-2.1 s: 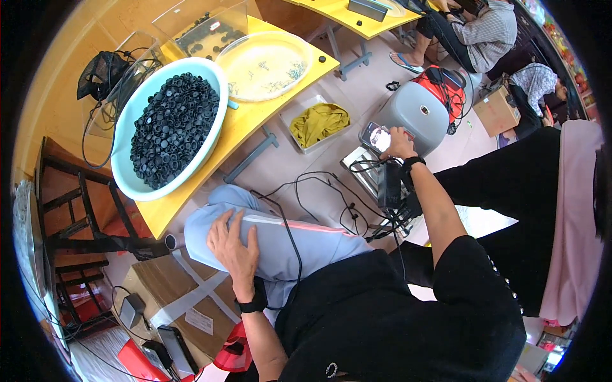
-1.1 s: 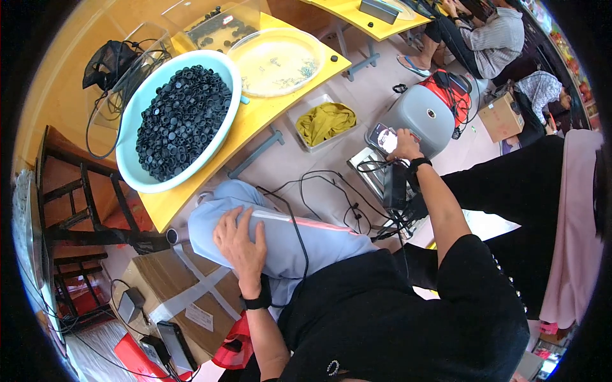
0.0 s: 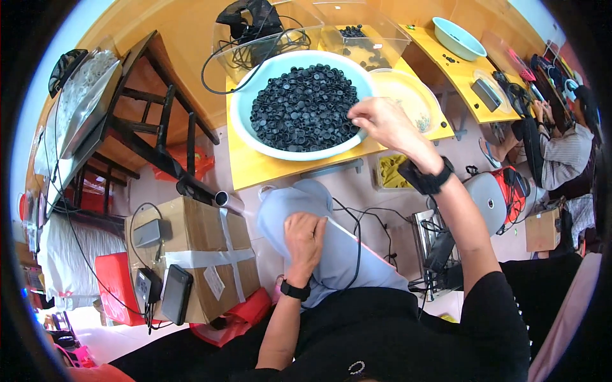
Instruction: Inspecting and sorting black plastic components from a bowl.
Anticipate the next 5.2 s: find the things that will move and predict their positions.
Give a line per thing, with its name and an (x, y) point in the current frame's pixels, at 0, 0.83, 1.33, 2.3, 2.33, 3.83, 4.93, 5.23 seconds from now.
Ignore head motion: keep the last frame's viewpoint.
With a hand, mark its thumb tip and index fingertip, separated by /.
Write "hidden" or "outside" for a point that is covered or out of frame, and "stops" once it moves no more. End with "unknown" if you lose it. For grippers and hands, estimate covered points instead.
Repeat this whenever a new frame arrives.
assembled black plastic component: hidden hidden (173, 347) (173, 347) (173, 347) (302, 132) (355, 72) hidden
left hand: (324, 221)/(320, 226) (317, 223)/(313, 226) (311, 232)/(308, 232) (199, 366)/(215, 374) (198, 367)/(214, 374) (308, 186)/(303, 179) (324, 227)/(322, 226) (324, 226)/(321, 227)
right hand: (357, 119)/(353, 112) (339, 115)/(336, 111) (340, 107)/(333, 108) (192, 361)/(181, 327) (191, 358)/(182, 327) (306, 136)/(312, 122) (353, 78)/(352, 69) (350, 106)/(348, 102)

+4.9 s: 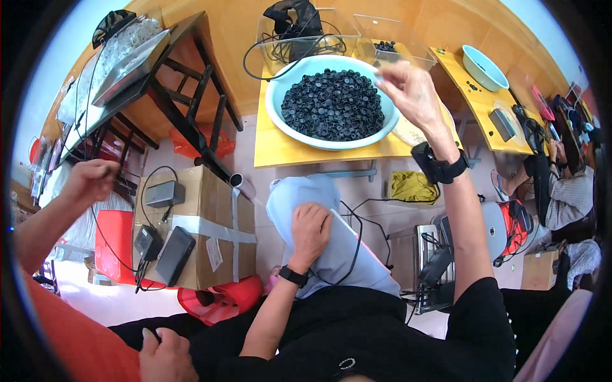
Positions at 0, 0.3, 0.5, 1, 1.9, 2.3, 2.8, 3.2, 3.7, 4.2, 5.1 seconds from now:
small black plastic base piece: hidden hidden hidden hidden hidden (331, 101) (385, 182) (379, 197) (359, 206) (354, 208) (347, 180)
left hand: (330, 216)/(328, 215) (330, 216)/(327, 216) (331, 215)/(328, 215) (333, 215)/(329, 214) (336, 216)/(330, 215) (327, 214)/(325, 210) (363, 185)/(370, 173) (373, 199)/(374, 190) (351, 206)/(352, 199) (349, 210)/(350, 203) (328, 181)/(330, 164)
right hand: (376, 83)/(377, 75) (371, 110)/(370, 107) (343, 115)/(338, 113) (337, 120)/(324, 115) (331, 114)/(326, 109) (336, 105)/(332, 99) (391, 189)/(390, 176) (386, 206)/(390, 199) (425, 128)/(424, 126) (407, 133)/(409, 127) (411, 156)/(405, 146)

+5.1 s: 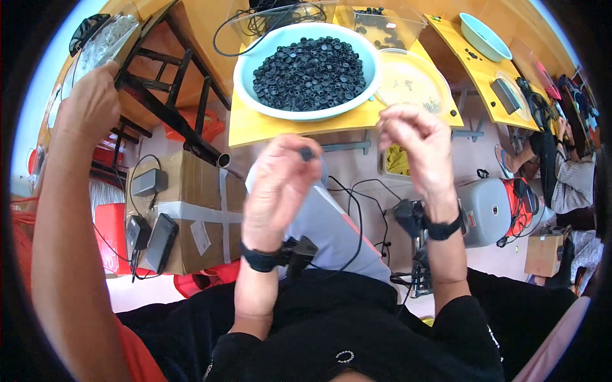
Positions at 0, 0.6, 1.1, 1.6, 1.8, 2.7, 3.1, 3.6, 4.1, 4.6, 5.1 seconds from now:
small black plastic base piece: (306, 153) (351, 166) (352, 170) (357, 169) (379, 157) (365, 182) (408, 171) (439, 189) (436, 204) (424, 192) (421, 189)
round black plastic cap: hidden hidden hidden hidden hidden hidden hidden (400, 179) (416, 186) (412, 182) (409, 180)
small metal spring clip: (381, 125) (355, 162) (353, 167) (361, 168) (385, 155) (366, 179) (410, 167) (438, 183) hidden hidden hidden
left hand: (282, 156)/(287, 136) (339, 170)/(341, 155) (344, 175)/(346, 163) (342, 166)/(348, 157) (317, 141)/(322, 133) (405, 84)/(404, 80) (392, 92)/(396, 92) (387, 179)/(398, 164) (403, 182)/(414, 170) (400, 179)/(411, 169) (397, 177)/(409, 166)
right hand: (389, 122)/(382, 111) (361, 164)/(359, 153) (359, 174)/(357, 163) (356, 176)/(359, 157) (372, 167)/(375, 150) (366, 189)/(368, 179) (412, 181)/(411, 165) (441, 198)/(445, 178) (435, 209)/(444, 197) (427, 201)/(433, 189) (424, 196)/(430, 186)

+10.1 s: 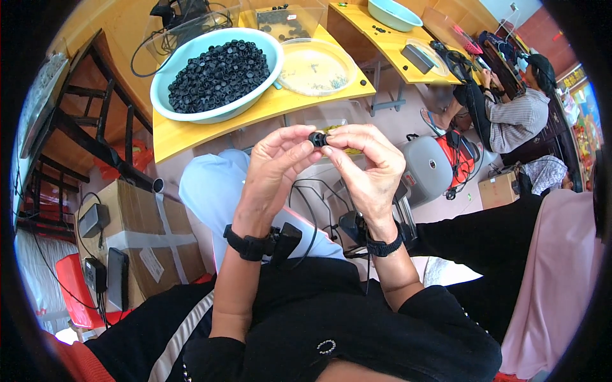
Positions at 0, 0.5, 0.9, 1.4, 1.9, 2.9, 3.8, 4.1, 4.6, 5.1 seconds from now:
small black plastic base piece: (323, 140) (326, 143) (323, 145) (322, 146) (321, 147) (321, 150) (317, 165) (319, 163) (317, 167) (309, 157)
round black plastic cap: (317, 139) (319, 142) (317, 143) (316, 145) (316, 146) (318, 149) (313, 164) (316, 162) (313, 166) (308, 155)
left hand: (305, 145)/(310, 128) (307, 146)/(311, 131) (305, 147)/(310, 131) (305, 148)/(310, 133) (306, 150)/(310, 133) (314, 157)/(315, 142) (307, 161)/(319, 155) (309, 158)/(318, 150) (308, 168)/(320, 156) (304, 155)/(316, 146)

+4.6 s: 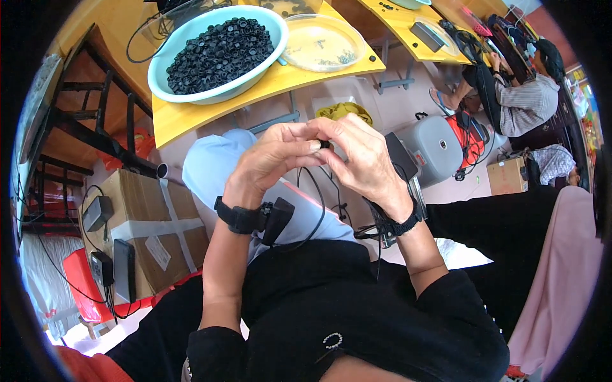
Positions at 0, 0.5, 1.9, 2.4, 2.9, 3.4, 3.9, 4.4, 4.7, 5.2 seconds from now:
small black plastic base piece: (327, 145) (319, 134) (318, 134) (316, 134) (313, 132) (322, 135) (347, 118) (323, 98) outside hidden
round black plastic cap: (323, 144) (318, 132) (318, 130) (315, 132) (313, 130) (320, 134) (346, 116) (322, 97) outside hidden
left hand: (318, 146)/(330, 134) (312, 133)/(325, 123) (306, 135)/(316, 125) (303, 131)/(318, 135) (301, 131)/(315, 133) (308, 133)/(322, 135) (306, 122)/(323, 125) (265, 160)/(264, 152) (266, 157)/(264, 152) (269, 154)/(269, 148)
right hand: (325, 155)/(315, 127) (321, 148)/(322, 123) (321, 144)/(320, 121) (319, 144)/(319, 122) (316, 140)/(314, 117) (327, 141)/(324, 123) (344, 127)/(349, 106) (329, 105)/(326, 88) (301, 7)/(301, 2) outside

